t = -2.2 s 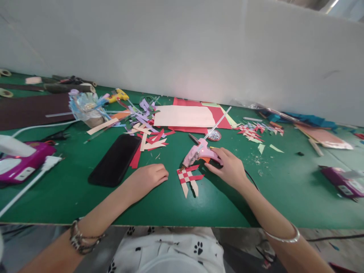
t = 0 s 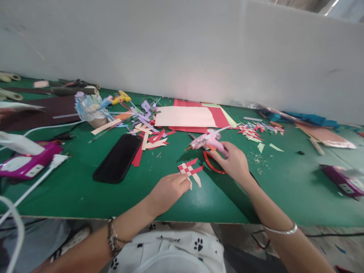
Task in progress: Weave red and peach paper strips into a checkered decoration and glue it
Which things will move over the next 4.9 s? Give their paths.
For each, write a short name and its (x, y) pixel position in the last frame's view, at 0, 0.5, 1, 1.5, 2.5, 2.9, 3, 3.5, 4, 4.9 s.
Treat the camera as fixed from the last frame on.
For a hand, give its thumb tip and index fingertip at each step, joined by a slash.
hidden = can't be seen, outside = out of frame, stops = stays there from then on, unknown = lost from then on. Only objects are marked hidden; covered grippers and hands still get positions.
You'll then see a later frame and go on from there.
pink hot glue gun: (210, 140) (251, 153) (254, 153) stops
left hand: (191, 186)/(187, 190) (177, 174)/(175, 176) (181, 166)/(180, 168) (179, 165)/(180, 166) (175, 168)/(180, 167) (173, 167)/(182, 164) (172, 167)/(182, 165) (171, 167)/(181, 168) (177, 173)/(176, 164) (183, 168)/(173, 183)
right hand: (211, 152)/(217, 149) (251, 159)/(259, 162) (190, 191)/(184, 175) (191, 190)/(185, 176) (191, 190)/(185, 176) (191, 190)/(185, 175) (191, 190)/(185, 176) (191, 191)/(185, 176) (189, 191)/(184, 178) (202, 165)/(198, 167)

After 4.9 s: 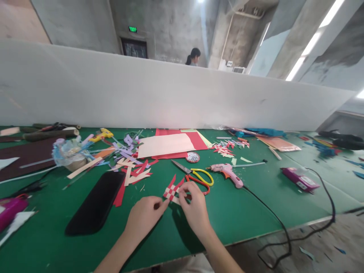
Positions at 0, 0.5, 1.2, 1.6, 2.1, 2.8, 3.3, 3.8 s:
red and peach woven paper fish: (171, 193) (162, 188) (156, 179) (149, 171) (142, 169) (140, 169) (136, 166) (141, 167)
joined pair of woven paper fish: (222, 149) (222, 149) (222, 149) (222, 149) (222, 150) (187, 141) (161, 170) (161, 170)
left hand: (168, 199)/(159, 217) (172, 192)/(176, 205) (157, 181)/(158, 183) (150, 177)/(152, 171) (147, 174)/(145, 179) (143, 170)/(149, 176) (140, 168)/(141, 175) (146, 169)/(140, 183)
right hand: (184, 192)/(180, 195) (199, 185)/(197, 180) (244, 171)/(248, 172) (225, 145)/(224, 145) (217, 145)/(218, 145) (189, 139)/(189, 142) (184, 144)/(183, 145) (216, 150)/(216, 148)

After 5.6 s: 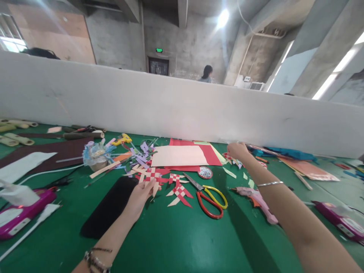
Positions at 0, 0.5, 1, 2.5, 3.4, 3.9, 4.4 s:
pink hot glue gun: (255, 196) (255, 196) (255, 196) (255, 196) (259, 196) (238, 153) (205, 164)
red and peach woven paper fish: (152, 176) (152, 177) (158, 181) (157, 183) (154, 181) (159, 169) (167, 181)
red and peach woven paper fish: (230, 157) (199, 149) (176, 193) (170, 205) stops
left hand: (159, 179)/(153, 195) (159, 179)/(154, 196) (165, 183)/(160, 195) (163, 186)/(161, 192) (160, 182)/(156, 192) (161, 169)/(159, 177) (168, 179)/(166, 188)
right hand: (226, 152)/(229, 153) (202, 147)/(202, 149) (181, 190)/(184, 194) (193, 183)/(191, 181) (266, 208)/(268, 212) (231, 167)/(237, 163) (204, 179)/(212, 169)

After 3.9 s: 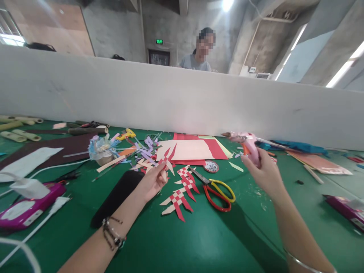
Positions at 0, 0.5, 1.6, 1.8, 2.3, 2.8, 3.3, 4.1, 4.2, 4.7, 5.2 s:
pink hot glue gun: (249, 144) (212, 156) (206, 161) (207, 162) (209, 161) (210, 161) (212, 160) (208, 162) (208, 162) stops
red and peach woven paper fish: (165, 162) (174, 174) (174, 176) (174, 175) (175, 175) (175, 176) (175, 176) (175, 176) (174, 176) (172, 175) (171, 176)
left hand: (167, 162)/(165, 170) (175, 172)/(173, 181) (175, 175)/(173, 183) (176, 175)/(174, 184) (176, 175)/(173, 185) (176, 176)/(175, 184) (177, 176)/(174, 185) (176, 176)/(174, 185) (176, 176)/(174, 185) (174, 176)/(173, 179) (174, 176)/(173, 179)
right hand: (241, 159)/(246, 155) (212, 172)/(220, 162) (210, 177)/(214, 165) (211, 176)/(215, 164) (212, 175)/(216, 164) (214, 174)/(218, 163) (215, 173)/(219, 162) (212, 175)/(216, 164) stops

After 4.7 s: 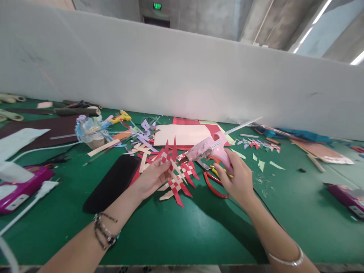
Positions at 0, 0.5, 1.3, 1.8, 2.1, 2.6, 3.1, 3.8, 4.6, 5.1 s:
pink hot glue gun: (213, 148) (212, 150) (212, 152) (212, 152) (212, 152) (234, 138) (281, 168) (271, 175) stops
red and peach woven paper fish: (169, 161) (167, 162) (167, 162) (167, 160) (166, 160) (153, 158) (162, 165) (150, 161) (151, 161) (153, 161)
red and peach woven paper fish: (175, 184) (175, 184) (175, 184) (175, 184) (175, 184) (175, 184) (175, 184) (176, 183) (187, 187) (188, 187)
left hand: (171, 162)/(170, 165) (170, 162)/(170, 165) (171, 161)/(167, 166) (169, 162)/(168, 166) (169, 162)/(168, 166) (160, 158)/(157, 156) (171, 167)/(168, 168) (154, 163)/(154, 160) (156, 164)/(155, 160) (157, 161)/(156, 159)
right hand: (215, 164)/(220, 150) (214, 165)/(218, 150) (214, 166)/(218, 152) (214, 167)/(217, 153) (215, 167)/(218, 152) (233, 156)/(239, 143) (274, 176)/(280, 180) (179, 208)/(180, 184) (194, 197)/(183, 194) (192, 192)/(189, 192)

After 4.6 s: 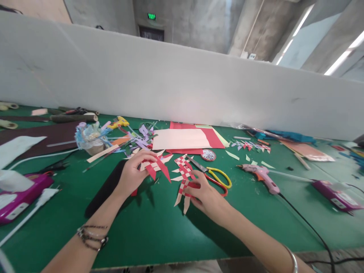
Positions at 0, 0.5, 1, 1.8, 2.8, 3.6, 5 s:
red and peach woven paper fish: (152, 165) (155, 164) (157, 162) (168, 179) stops
red and peach woven paper fish: (187, 187) (188, 187) (188, 173) (191, 185) (191, 187) (189, 186) (188, 187)
left hand: (158, 167)/(156, 164) (158, 164)/(156, 163) (160, 163)/(158, 165) (175, 179)/(172, 180) (175, 183)/(172, 184) (177, 184)/(174, 185) (176, 184)/(176, 183)
right hand: (194, 197)/(183, 195) (191, 192)/(188, 193) (195, 171)/(194, 171) (191, 179)/(188, 180) (189, 181)/(186, 182) (188, 182)/(188, 184) (187, 182)/(185, 184)

